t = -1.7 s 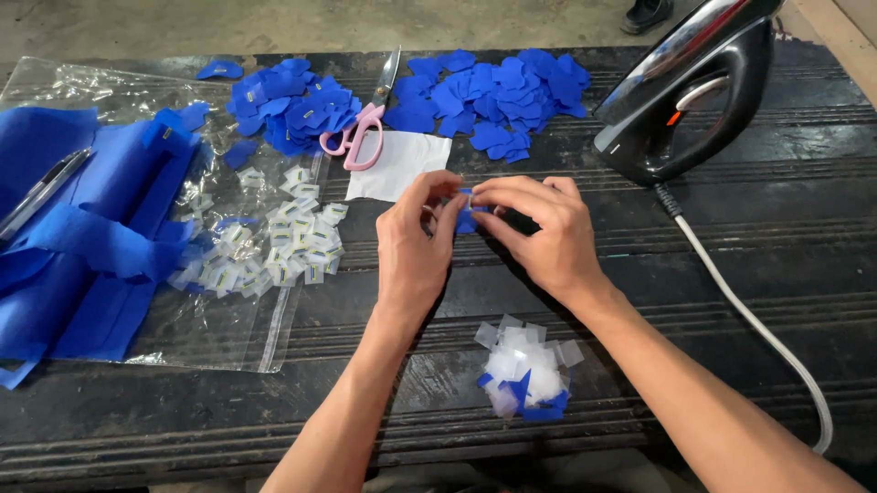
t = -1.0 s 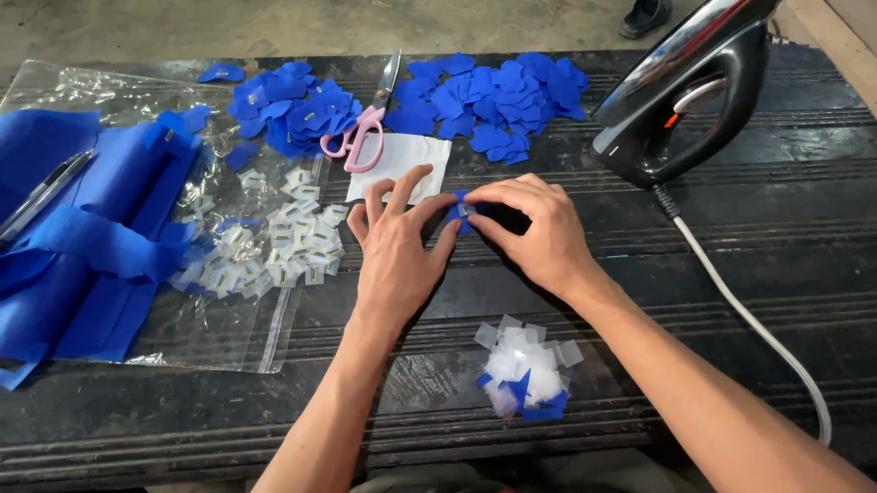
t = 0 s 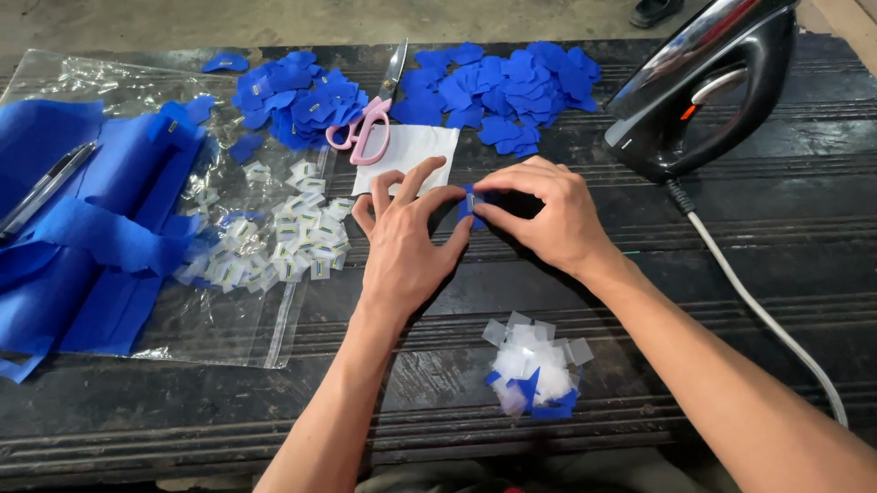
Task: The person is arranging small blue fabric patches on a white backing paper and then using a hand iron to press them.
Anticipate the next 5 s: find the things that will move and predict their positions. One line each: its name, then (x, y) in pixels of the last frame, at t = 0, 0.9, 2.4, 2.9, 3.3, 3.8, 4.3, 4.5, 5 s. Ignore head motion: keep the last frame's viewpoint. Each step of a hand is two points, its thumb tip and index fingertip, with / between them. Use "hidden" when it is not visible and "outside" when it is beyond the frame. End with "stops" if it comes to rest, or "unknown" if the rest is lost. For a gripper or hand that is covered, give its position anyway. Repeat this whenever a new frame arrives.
right hand: (476, 204)/(473, 187) (475, 210)/(474, 206) (475, 212)/(472, 195) (476, 212)/(475, 192) (476, 212)/(475, 192) (476, 212)/(476, 191) (479, 219)/(480, 186) (485, 222)/(485, 187) (479, 216)/(479, 182)

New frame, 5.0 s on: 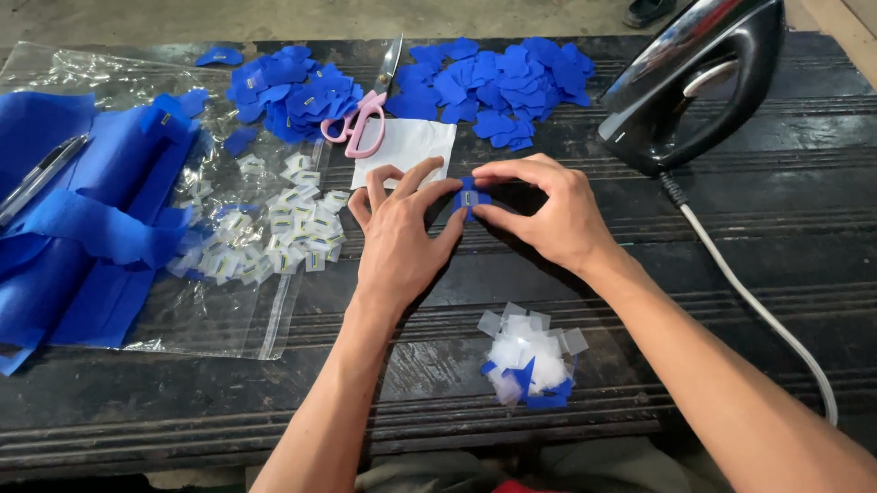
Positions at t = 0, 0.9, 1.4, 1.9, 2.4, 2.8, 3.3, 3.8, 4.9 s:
black clothes iron: (693, 77) (693, 77) (693, 77) (693, 77) (693, 77) (693, 77) (693, 77) (693, 77) (649, 47)
white backing sheet: (403, 153) (403, 153) (410, 161) (434, 146) (467, 173) (478, 189) (476, 191) stops
left hand: (461, 215)/(458, 191) (425, 201)/(431, 166) (412, 204)/(415, 178) (442, 198)/(444, 187) (470, 214)/(471, 205) (491, 197)/(451, 162) (486, 216)/(451, 179) stops
right hand: (475, 208)/(474, 173) (480, 210)/(481, 176) (480, 209)/(485, 175) (518, 161)/(494, 144) (504, 171)/(503, 163) (509, 183)/(508, 175) (511, 185)/(508, 182) (512, 196)/(514, 188) (686, 55)/(709, 50)

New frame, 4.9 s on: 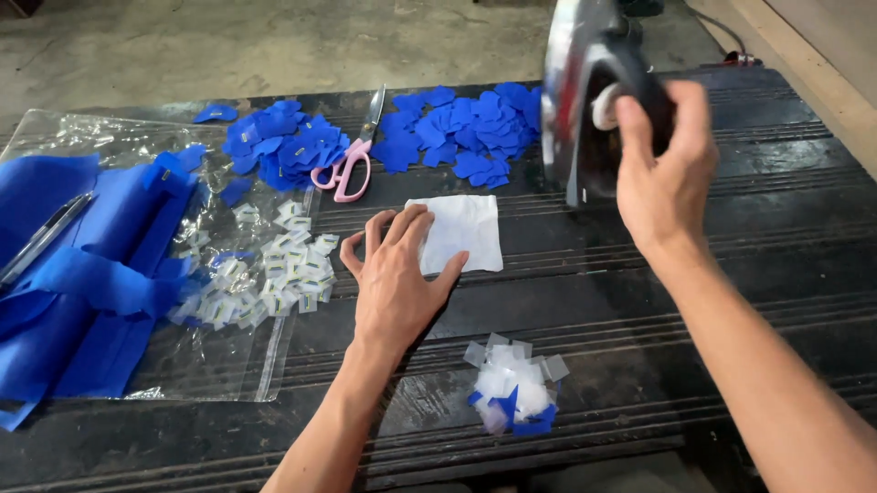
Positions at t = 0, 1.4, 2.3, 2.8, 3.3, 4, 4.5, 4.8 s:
black clothes iron: (599, 99) (545, 231) (547, 231) (544, 228) (566, 210) (624, 116) stops
left hand: (465, 258)/(433, 223) (470, 264)/(428, 217) (472, 266)/(428, 218) (472, 264)/(428, 219) (472, 265)/(429, 218) (471, 263)/(433, 226) (470, 261)/(438, 227) (478, 274)/(440, 213)
right hand: (630, 106)/(650, 101) (542, 213)/(548, 182) (542, 215)/(541, 179) (536, 210)/(543, 178) (543, 182)/(563, 162) (674, 96)/(676, 120) (683, 113)/(686, 146) (585, 195)/(598, 189)

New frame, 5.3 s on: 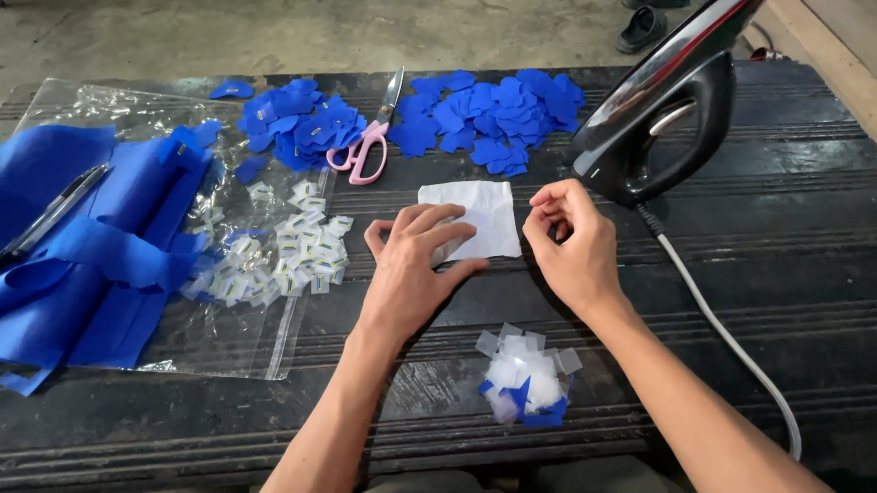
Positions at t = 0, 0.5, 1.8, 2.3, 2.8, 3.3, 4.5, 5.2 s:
white backing sheet: (469, 219) (461, 208) (412, 180) (402, 176) stops
small clear transfer label film: hidden hidden (470, 226) (470, 226) (467, 227) (467, 225) (469, 225) (493, 216)
left hand: (485, 267)/(473, 237) (458, 228)/(455, 231) (446, 194)/(414, 179) (463, 222)/(459, 198) (465, 238)/(455, 214) stops
right hand: (536, 216)/(535, 205) (517, 229)/(514, 221) (488, 240)/(479, 228) (485, 235)/(481, 224) (474, 228)/(472, 215) (476, 228)/(474, 222) (472, 227)/(467, 210) (497, 207)/(502, 209)

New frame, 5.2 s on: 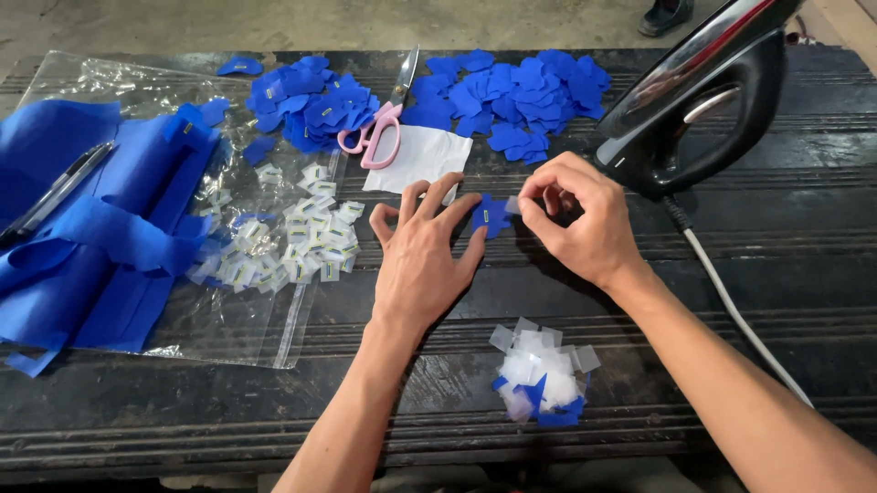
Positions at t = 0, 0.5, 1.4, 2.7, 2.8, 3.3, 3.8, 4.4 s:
black clothes iron: (693, 100) (693, 100) (693, 100) (693, 100) (693, 100) (693, 100) (693, 100) (648, 93)
white backing sheet: (417, 160) (417, 160) (417, 160) (477, 201) (479, 207) stops
small clear transfer label film: (513, 205) (516, 303) stops
left hand: (480, 233)/(477, 203) (480, 234)/(477, 203) (457, 223)/(447, 178) (494, 243)/(503, 235) (509, 249)/(511, 234) (484, 232)/(465, 203) stops
right hand: (517, 196)/(522, 199) (524, 298)/(523, 278) (497, 223)/(499, 203) (528, 193)/(537, 152) (513, 208)/(519, 173) (514, 211)/(515, 197) (772, 111)/(828, 133) (702, 73)/(724, 87)

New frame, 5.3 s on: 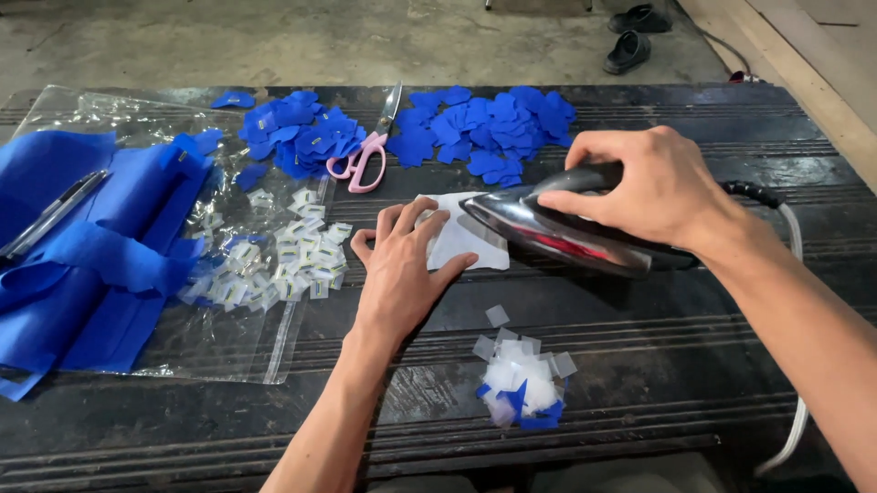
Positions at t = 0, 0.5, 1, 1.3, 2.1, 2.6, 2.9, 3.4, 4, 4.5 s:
black clothes iron: (562, 222) (567, 237) (566, 234) (573, 223) (646, 119) (645, 131) stops
white backing sheet: (462, 230) (462, 230) (462, 230) (462, 230) (462, 230) (462, 230) (462, 230) (459, 217) (460, 201) (458, 199)
left hand: (474, 258)/(449, 221) (476, 260)/(448, 221) (476, 260)/(448, 221) (476, 260)/(449, 222) (475, 260)/(448, 223) (476, 259)/(452, 222) (491, 272)/(469, 232) (470, 254)/(470, 253) (460, 223)/(461, 225) (452, 220)/(455, 219)
right hand: (547, 200)/(573, 181) (545, 221)/(570, 198) (544, 219)/(574, 197) (551, 198)/(577, 182) (692, 102)/(697, 120) (697, 110)/(690, 127) (702, 122)/(748, 142) (534, 218)/(536, 209) (492, 227)/(494, 230) (481, 226)/(486, 216)

